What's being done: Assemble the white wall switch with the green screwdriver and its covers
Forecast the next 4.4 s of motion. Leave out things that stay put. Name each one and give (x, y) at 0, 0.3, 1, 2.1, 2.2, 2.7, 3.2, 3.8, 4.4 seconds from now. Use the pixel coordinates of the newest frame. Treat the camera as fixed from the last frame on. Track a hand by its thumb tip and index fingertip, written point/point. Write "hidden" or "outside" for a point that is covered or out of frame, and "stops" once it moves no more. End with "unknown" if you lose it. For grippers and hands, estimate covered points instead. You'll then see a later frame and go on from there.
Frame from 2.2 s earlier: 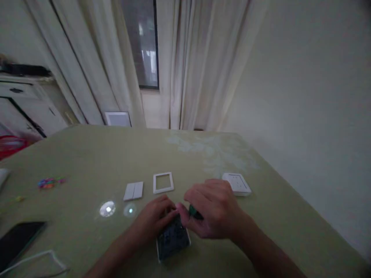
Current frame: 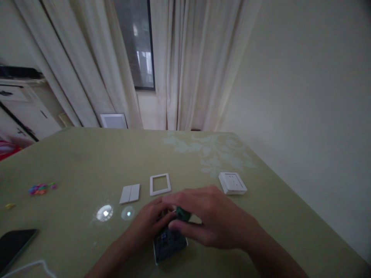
white switch box with black mechanism: (170, 239) (171, 238) (174, 236) (159, 207) (161, 208) (168, 221) (181, 210) (174, 215) (172, 224)
green-handled screwdriver: (181, 213) (183, 207) (208, 192) (196, 193) (191, 197) (189, 201) (194, 197) (195, 196) (187, 207)
right hand: (175, 215)/(167, 204) (173, 213)/(170, 200) (222, 172)/(222, 183) (190, 196)/(190, 201) (183, 202)/(185, 206) (177, 219)/(184, 212) (191, 200)/(186, 206) (186, 205)/(187, 204) (182, 245)/(180, 205)

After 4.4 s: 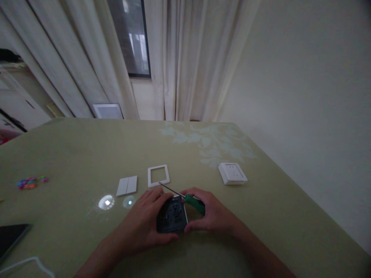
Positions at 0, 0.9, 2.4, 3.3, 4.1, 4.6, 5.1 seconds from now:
white switch box with black mechanism: (172, 216) (173, 218) (170, 224) stops
green-handled screwdriver: (187, 198) (183, 211) (192, 188) (185, 196) stops
left hand: (175, 236)/(177, 201) (174, 240)/(179, 202) (162, 195)/(170, 195) (171, 211)/(176, 218) (178, 219)/(178, 223) stops
right hand: (182, 236)/(179, 197) (182, 246)/(181, 213) (187, 195)/(186, 196) (181, 204)/(184, 209) stops

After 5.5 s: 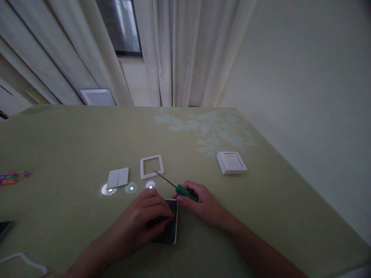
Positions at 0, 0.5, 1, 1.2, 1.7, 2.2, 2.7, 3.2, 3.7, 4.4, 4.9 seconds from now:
white switch box with black mechanism: (161, 222) (161, 222) (161, 222) (161, 222) (161, 222) (161, 222) (161, 222) (161, 222) (161, 225) (166, 233) (167, 230)
green-handled screwdriver: (179, 188) (179, 188) (179, 189) (179, 189) (179, 189) (179, 188) (179, 189) (179, 189) (188, 172) (190, 200) (186, 203)
left hand: (167, 215)/(173, 221) (168, 217)/(171, 227) (169, 217)/(173, 227) (168, 217)/(174, 225) (169, 216)/(172, 224) (169, 218)/(174, 224) (168, 219)/(172, 224) (167, 221)/(170, 224) (168, 203)/(171, 204) (173, 202)/(175, 202) (172, 202)/(174, 204)
right hand: (174, 198)/(178, 200) (175, 197)/(179, 200) (175, 197)/(181, 201) (175, 198)/(182, 200) (174, 197)/(181, 200) (175, 197)/(181, 200) (174, 197)/(181, 201) (175, 197)/(183, 200) (193, 180)/(188, 174) (179, 185)/(180, 176) (174, 198)/(173, 189)

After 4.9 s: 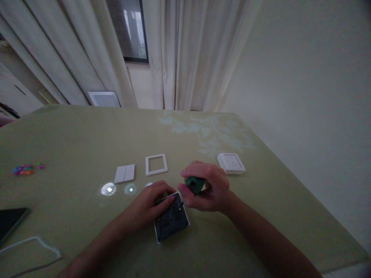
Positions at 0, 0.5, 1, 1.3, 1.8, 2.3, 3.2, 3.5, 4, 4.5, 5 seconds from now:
green-handled screwdriver: (191, 190) (190, 186) (191, 182) (181, 192) (184, 192) (189, 200) (189, 199) (185, 198) (187, 195) (181, 199) (185, 199)
right hand: (180, 187)/(180, 177) (179, 185)/(181, 175) (183, 174)/(183, 164) (184, 194)/(167, 182) (185, 194)/(168, 165) (180, 200)/(174, 179) (176, 198)/(172, 176) (173, 203)/(173, 174) (177, 198)/(170, 173) (182, 206)/(162, 180) (176, 203)/(172, 177)

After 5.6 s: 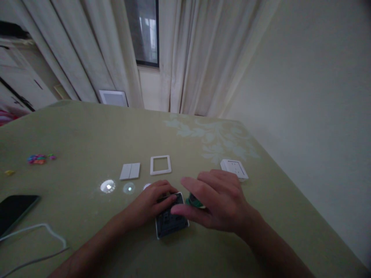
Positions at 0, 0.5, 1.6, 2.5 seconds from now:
right hand: (180, 205)/(179, 183) (184, 196)/(174, 178) (194, 205)/(173, 182) (186, 203)/(182, 176)

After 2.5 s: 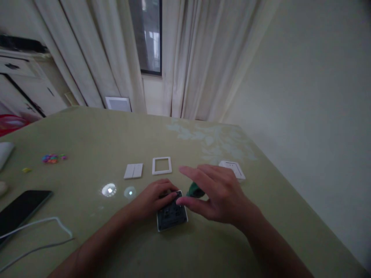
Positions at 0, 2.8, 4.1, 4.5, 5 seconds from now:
white switch box with black mechanism: (172, 212) (173, 174) (182, 202) stops
green-handled screwdriver: (192, 192) (195, 203) (208, 204) stops
left hand: (178, 194)/(179, 197) (164, 179)/(170, 171) (174, 218)/(178, 184) (173, 217)/(173, 182) (171, 219)/(173, 183)
right hand: (184, 193)/(181, 171) (180, 172)/(168, 178) (188, 228)/(188, 182) (189, 223)/(188, 175) (186, 226)/(186, 181)

